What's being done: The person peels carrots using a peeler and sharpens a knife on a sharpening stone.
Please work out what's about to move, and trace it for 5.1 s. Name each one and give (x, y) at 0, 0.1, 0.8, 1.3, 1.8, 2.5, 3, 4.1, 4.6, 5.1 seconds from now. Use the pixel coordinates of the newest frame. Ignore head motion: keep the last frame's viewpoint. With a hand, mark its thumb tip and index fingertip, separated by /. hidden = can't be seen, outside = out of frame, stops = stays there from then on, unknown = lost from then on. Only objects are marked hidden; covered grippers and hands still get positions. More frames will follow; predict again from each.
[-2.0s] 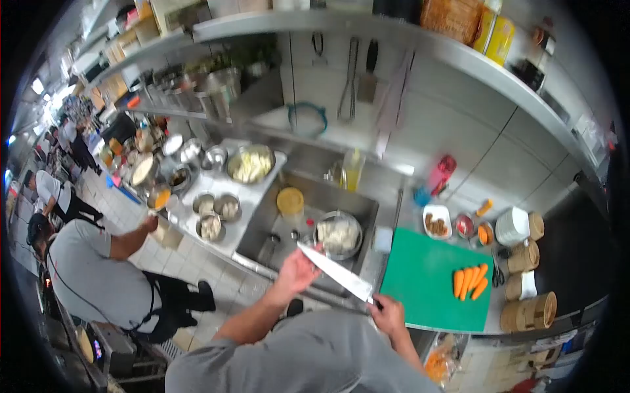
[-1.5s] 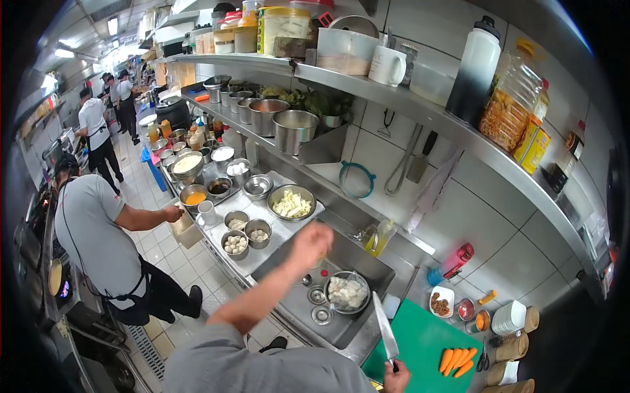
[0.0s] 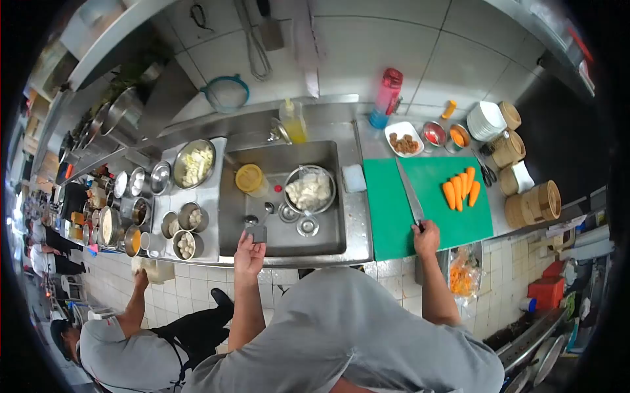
chef's knife with black handle: (411, 198) (413, 200) (420, 222) (420, 233) (419, 234) (327, 207) (313, 174) (385, 287) (425, 299) (401, 285)
gray sharpening stone: (256, 234) (262, 237) (376, 240) (388, 242) stops
steel swivel faucet: (279, 131) (279, 131) (279, 131) (279, 131) (279, 131) (282, 125) (288, 125) (274, 141) (286, 142) (286, 142)
left hand: (246, 235)/(245, 229) (255, 238)/(252, 231) (376, 236)/(374, 226) (390, 237)/(388, 227) (357, 213)/(350, 204) (275, 137)/(270, 147) (271, 137)/(276, 147) (273, 148)/(266, 131) (388, 263)/(395, 226) (403, 280)/(400, 252)
right hand: (415, 227)/(423, 224) (415, 227)/(424, 225) (426, 251)/(432, 247) (431, 259)/(431, 256) (430, 261)/(427, 254) (338, 217)/(338, 219) (315, 171)/(318, 177) (397, 319)/(400, 304) (429, 324)/(427, 317) (410, 305)/(414, 288)

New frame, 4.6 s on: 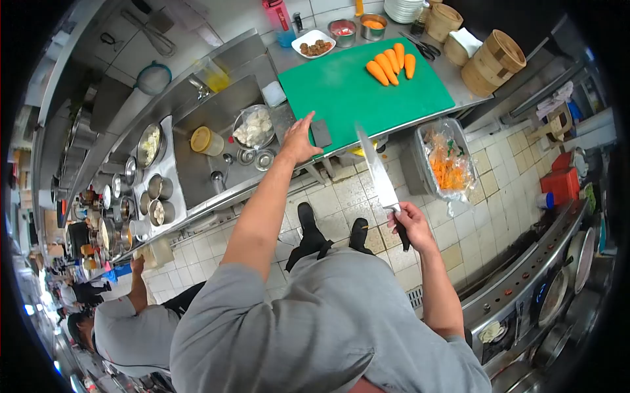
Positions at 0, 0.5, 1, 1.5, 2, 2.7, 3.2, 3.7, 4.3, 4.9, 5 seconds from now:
chef's knife with black handle: (383, 185) (349, 177) (336, 147) (337, 106) (342, 91) stops
gray sharpening stone: (321, 134) (321, 134) (321, 134) (311, 115) stops
beige cloth: (491, 332) (491, 332) (491, 332) (491, 332) (491, 332) (503, 338) (491, 280) (477, 249) (422, 239) (342, 193) (337, 189)
left hand: (320, 153)/(310, 112) (341, 164)/(324, 135) (331, 140)/(316, 115) (318, 127)/(316, 91) (314, 126)/(313, 92) (455, 224)/(471, 206) (494, 268)/(498, 262) (445, 245)/(445, 235) (407, 230)/(405, 222) (327, 195)/(330, 188) (316, 188)/(319, 181)
right hand: (395, 211)/(391, 204) (362, 193)/(361, 173) (351, 165)/(349, 147) (355, 130)/(353, 113) (418, 235)/(419, 236) (501, 330)/(502, 329) (523, 278)/(521, 272) (509, 259)/(515, 252) (456, 223)/(456, 217) (358, 197)/(357, 187) (349, 182)/(351, 176)

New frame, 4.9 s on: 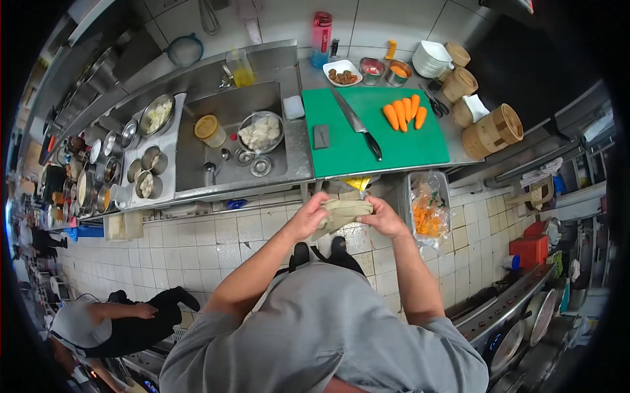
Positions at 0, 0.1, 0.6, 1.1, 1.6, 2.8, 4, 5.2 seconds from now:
chef's knife with black handle: (357, 124) (357, 124) (357, 124) (357, 124) (357, 124) (324, 138) (352, 151) (362, 191)
gray sharpening stone: (321, 137) (321, 137) (319, 127) (338, 147) (329, 152) (325, 154) (335, 158) (333, 157)
beige cloth: (342, 214) (337, 208) (325, 158) (320, 147) (329, 147) stops
left hand: (328, 213)/(333, 207) (319, 204)/(323, 198) (313, 158)/(317, 152) (308, 136)/(309, 136) (311, 135)/(307, 125) (321, 183)/(317, 184) (336, 169)/(327, 142) (365, 187)/(343, 161)
right hand: (356, 221)/(357, 212) (351, 206)/(354, 201) (318, 129)/(329, 119) (337, 150)/(343, 134) (332, 151)/(341, 135) (322, 160)/(340, 144) (346, 175)/(353, 171) (380, 212)/(376, 195)

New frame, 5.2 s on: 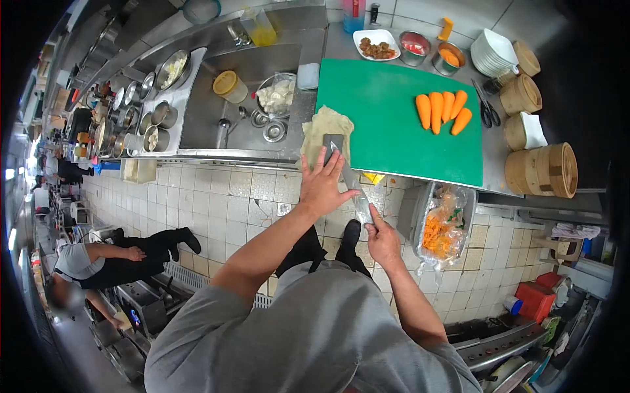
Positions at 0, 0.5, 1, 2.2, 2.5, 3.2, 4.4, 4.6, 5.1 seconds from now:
chef's knife with black handle: (357, 195) (339, 142) (342, 138) (342, 204) (340, 141) (334, 199) (330, 136) (335, 199) (336, 202)
left hand: (357, 194)/(339, 155) (338, 135)/(320, 100) unknown
right hand: (368, 227)/(371, 205) (352, 168)/(354, 151) (352, 162)/(356, 146) (347, 222)/(357, 202) (343, 171)/(353, 156) (338, 215)/(349, 198) (328, 179)/(339, 160) (328, 236)/(341, 217) (329, 238)/(342, 218)

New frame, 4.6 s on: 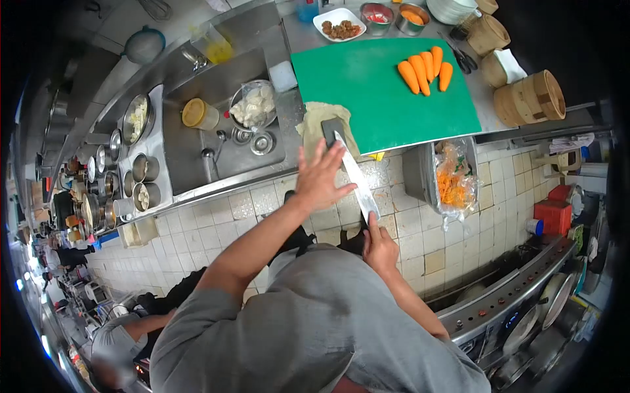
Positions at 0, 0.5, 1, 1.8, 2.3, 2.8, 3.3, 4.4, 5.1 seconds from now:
chef's knife with black handle: (362, 192) (364, 194) (365, 196) (331, 137) (333, 141) (328, 140) (328, 132) (349, 174) (298, 153)
left hand: (349, 180)/(339, 141) (350, 180)/(340, 143) (351, 187)/(341, 148) (326, 142)/(308, 102) (327, 141)/(306, 101) (326, 146)/(305, 105) (320, 131)/(299, 88) (337, 166)/(323, 123) (256, 115)/(277, 104)
right hand: (364, 228)/(371, 206) (366, 230)/(372, 207) (367, 231)/(373, 208) (346, 182)/(347, 158) (346, 180)/(345, 158) (342, 181)/(342, 158) (336, 173)/(344, 149) (350, 204)/(358, 181) (332, 202)/(330, 170)

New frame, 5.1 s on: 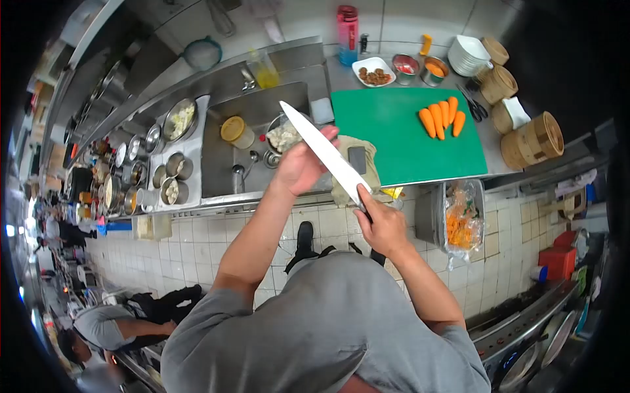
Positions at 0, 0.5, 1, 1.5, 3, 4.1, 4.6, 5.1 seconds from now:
chef's knife with black handle: (338, 167) (357, 180) (412, 199) (389, 191) (368, 176) (371, 159) (368, 160) (370, 197)
left hand: (309, 132)/(325, 127) (332, 153)/(346, 150) (361, 187)/(367, 154) (369, 182)/(403, 169) (368, 180)/(356, 147) (374, 164)/(363, 131) (369, 158)/(359, 127) (369, 188)/(361, 154)
right hand: (359, 211)/(362, 183) (376, 227)/(382, 199) (417, 223)/(410, 225) (405, 232)/(397, 242) (372, 200)/(377, 182) (378, 182)/(382, 164) (370, 175)/(376, 158) (373, 215)/(379, 197)

